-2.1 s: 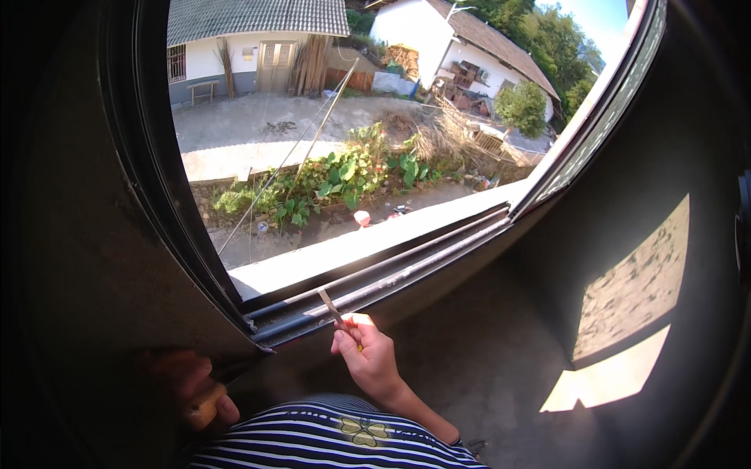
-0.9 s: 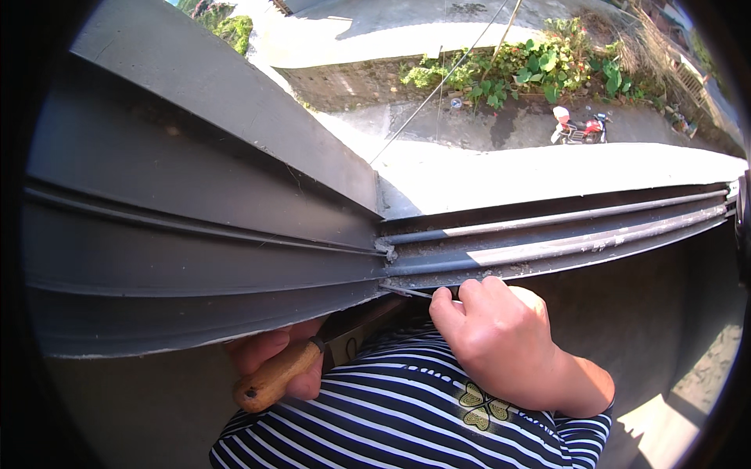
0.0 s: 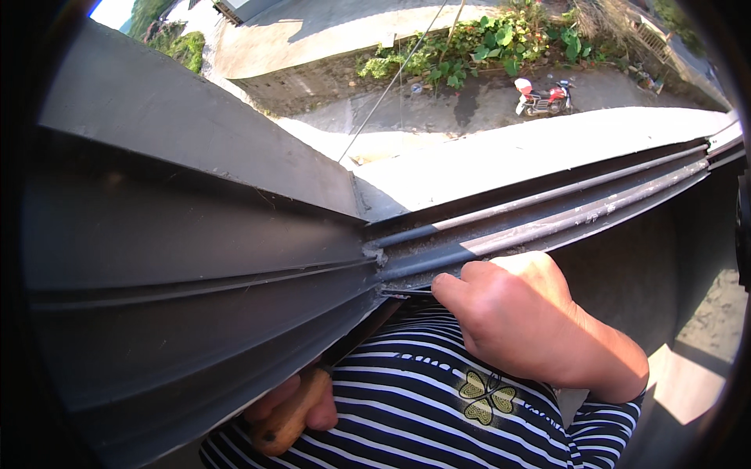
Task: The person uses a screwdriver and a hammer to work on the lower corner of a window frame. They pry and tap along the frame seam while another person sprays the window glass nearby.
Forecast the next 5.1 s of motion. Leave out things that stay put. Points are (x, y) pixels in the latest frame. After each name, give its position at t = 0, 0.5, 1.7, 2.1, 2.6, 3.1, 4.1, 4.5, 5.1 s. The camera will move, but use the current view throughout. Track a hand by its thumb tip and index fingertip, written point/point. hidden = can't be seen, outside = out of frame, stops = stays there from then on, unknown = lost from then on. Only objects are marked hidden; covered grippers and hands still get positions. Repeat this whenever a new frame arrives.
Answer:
flat-blade screwdriver: (424, 293) (418, 293) (416, 297) (420, 304) (422, 302) (443, 296) (424, 297) (433, 301) (426, 303)
wooden-handled scraper: (300, 405) (297, 404) (301, 409) (301, 419) (306, 418) (300, 412) (304, 422) (306, 418) (303, 415)
left hand: (315, 422)/(282, 381) (317, 420)/(275, 378) (320, 438)/(284, 402) (319, 441)/(273, 402) (304, 408)/(267, 385) (331, 422)/(287, 389) (332, 422)/(276, 401) (331, 419)/(273, 398) (304, 428)/(263, 389)
right hand: (470, 307)/(463, 301) (471, 309)/(468, 308) (468, 311)/(467, 307) (455, 325)/(462, 312) (458, 324)/(459, 310) (481, 310)/(481, 307) (474, 316)/(483, 319) (473, 313)/(477, 301) (461, 314)/(465, 303)

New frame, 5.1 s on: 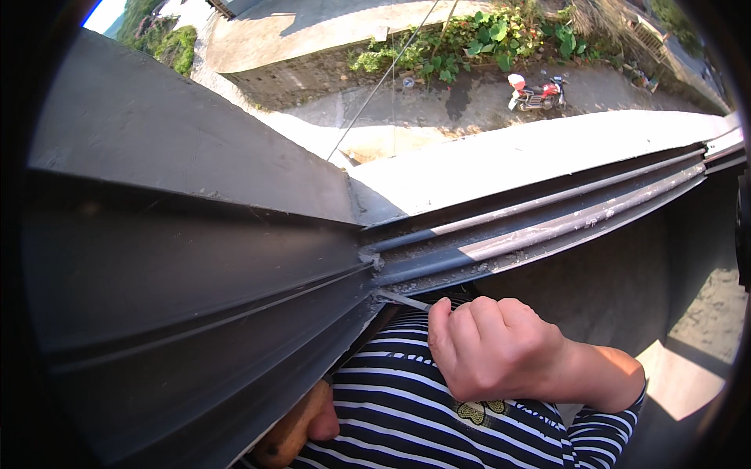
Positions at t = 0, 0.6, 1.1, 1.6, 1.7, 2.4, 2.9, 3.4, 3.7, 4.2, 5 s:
flat-blade screwdriver: (421, 306) (420, 304) (421, 301) (416, 302) (417, 302) (482, 293) (417, 296) (428, 297) (414, 294) (420, 289) (412, 301)
left hand: (302, 432)/(261, 396) (331, 436)/(281, 403) (330, 427)/(280, 395) (324, 435)/(276, 405) (326, 431)/(277, 399) (323, 415)/(284, 378) (317, 418)/(277, 383) (316, 435)/(272, 396) (316, 428)/(269, 392) (302, 422)/(255, 398) (324, 426)/(270, 407)
right hand: (456, 317)/(461, 306) (463, 322)/(461, 308) (467, 320)/(472, 318) (460, 320)/(458, 305) (457, 320)/(457, 307) (519, 331)/(518, 305) (452, 317)/(457, 314) (463, 311)/(470, 315) (461, 301)/(469, 308) (466, 304)/(469, 302) (459, 320)/(460, 311)

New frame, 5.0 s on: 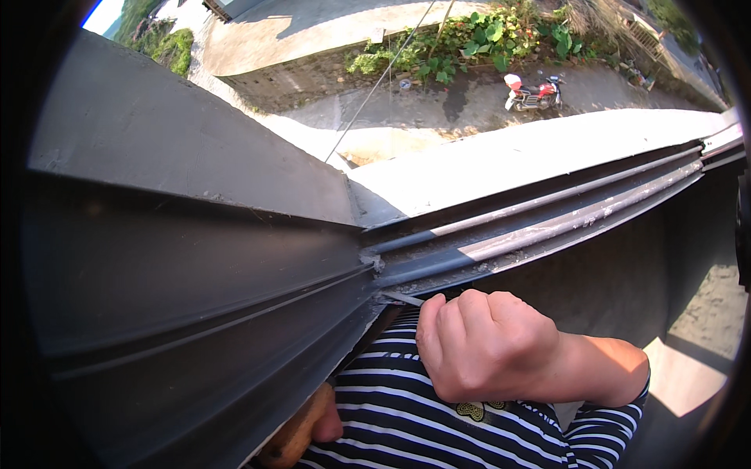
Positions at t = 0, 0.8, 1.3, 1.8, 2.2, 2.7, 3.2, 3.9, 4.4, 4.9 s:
flat-blade screwdriver: (415, 301) (423, 304) (422, 303) (456, 296) (428, 278) (404, 270) (408, 256) (435, 241) (433, 244) (421, 240)
wooden-handled scraper: (304, 424) (309, 424) (309, 427) (310, 425) (308, 409) (301, 405) (300, 403) (305, 384) (309, 384) (306, 354)
left hand: (329, 428)/(276, 409) (309, 420)/(267, 397) (305, 411)/(265, 398) (317, 424)/(275, 393) (327, 413)/(290, 375) (322, 413)/(289, 372) (324, 420)/(300, 374) (313, 391)/(288, 368) (324, 391)/(307, 376) (329, 335)/(301, 316)
right hand: (463, 319)/(463, 310) (467, 323)/(459, 304) (462, 321)/(455, 303) (494, 316)/(491, 306) (443, 282)/(441, 273) (409, 287)/(417, 278) (409, 275)/(418, 276) (439, 259)/(436, 234) (437, 263)/(436, 246) (430, 255)/(431, 244)

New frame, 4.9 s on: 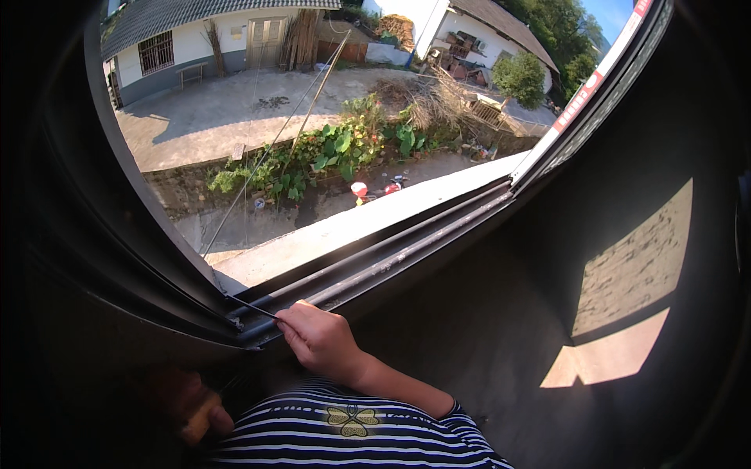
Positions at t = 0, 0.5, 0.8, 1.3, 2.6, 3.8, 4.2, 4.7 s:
flat-blade screwdriver: (271, 314) (255, 319) (251, 316) hidden (276, 308) (260, 317) (257, 319) (267, 314)
wooden-handled scraper: (203, 416) (200, 445) (336, 413) hidden (257, 435) (271, 450) (265, 456) (263, 458)
left hand: (218, 399)/(192, 380) (232, 420)/(202, 411) (385, 419)/(357, 386) (545, 206)/(534, 183) (291, 399)/(240, 394) (304, 407)/(255, 392) (305, 414)/(251, 397) (304, 425)/(247, 406)
right hand: (281, 325)/(279, 316) (276, 329)/(279, 327) (276, 328)/(276, 325) (287, 291)/(295, 282) (304, 315)/(305, 313) (286, 325)/(289, 327) (283, 338)/(286, 335) (293, 313)/(298, 310)

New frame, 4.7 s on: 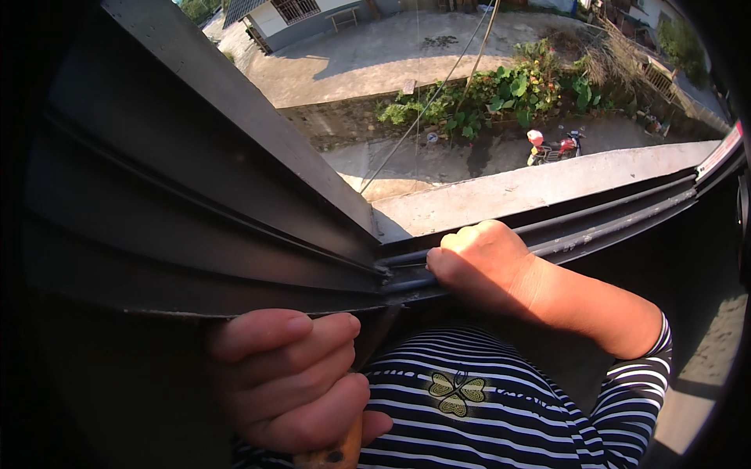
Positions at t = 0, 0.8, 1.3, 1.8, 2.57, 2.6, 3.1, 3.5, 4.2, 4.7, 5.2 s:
flat-blade screwdriver: (419, 265) (402, 271) (423, 280) (438, 264) (406, 266) (406, 266) (408, 270) (410, 272) (423, 270) (417, 272) (415, 266)
wooden-handled scraper: (337, 450) (327, 452) (324, 452) (320, 455) (320, 455) (321, 455) (329, 442) (331, 428) (333, 446) (338, 424) (341, 390)
left hand: (403, 430)/(349, 391) (393, 424)/(344, 393) (389, 425)/(343, 394) (386, 425)/(340, 395) (381, 427)/(336, 395) (379, 427)/(336, 395) (389, 443)/(327, 399) (372, 439)/(311, 402) (385, 441)/(324, 405) (398, 426)/(332, 391) (358, 438)/(321, 409)
right hand: (448, 270)/(455, 267) (429, 286)/(434, 285) (445, 279)/(457, 278) (464, 273)/(468, 273) (435, 266)/(442, 267) (433, 268)/(439, 268) (431, 291)/(440, 288) (442, 290)/(447, 289) (451, 281)/(454, 279) (431, 272)/(446, 266) (424, 264)/(444, 269)

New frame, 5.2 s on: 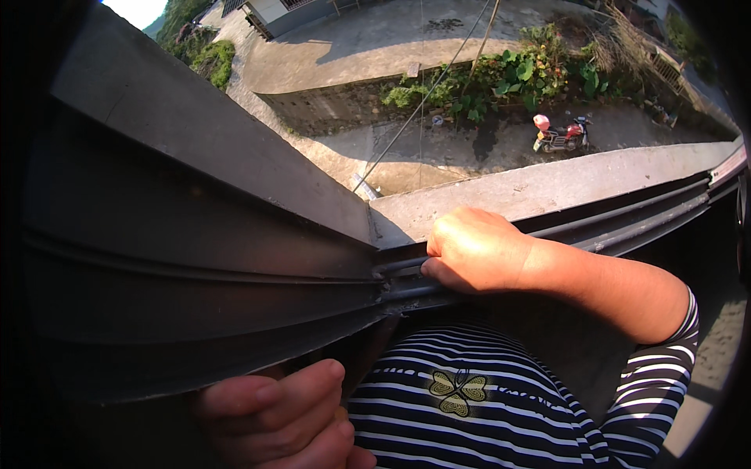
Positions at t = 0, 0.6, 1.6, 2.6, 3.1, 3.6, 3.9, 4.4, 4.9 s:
flat-blade screwdriver: (420, 267) (416, 276) hidden (410, 282) (420, 284) (430, 286) (423, 290) (421, 289) (453, 267)
wooden-handled scraper: (341, 415) hidden outside (363, 373) (338, 424) (353, 400) (355, 402) (351, 397) (355, 362)
left hand: (359, 460)/(321, 434) (371, 454)/(335, 430) (396, 460)/(338, 426) outside/(322, 444) outside/(312, 448) outside outside outside (356, 461)/(325, 434)
right hand: (429, 266)/(449, 270) (441, 297)/(445, 292) (421, 283)/(421, 280) (435, 304)/(449, 304) (399, 286)/(404, 282) (470, 301)/(483, 301) (453, 301)/(468, 300) (449, 306)/(457, 298) (422, 292)/(434, 287)

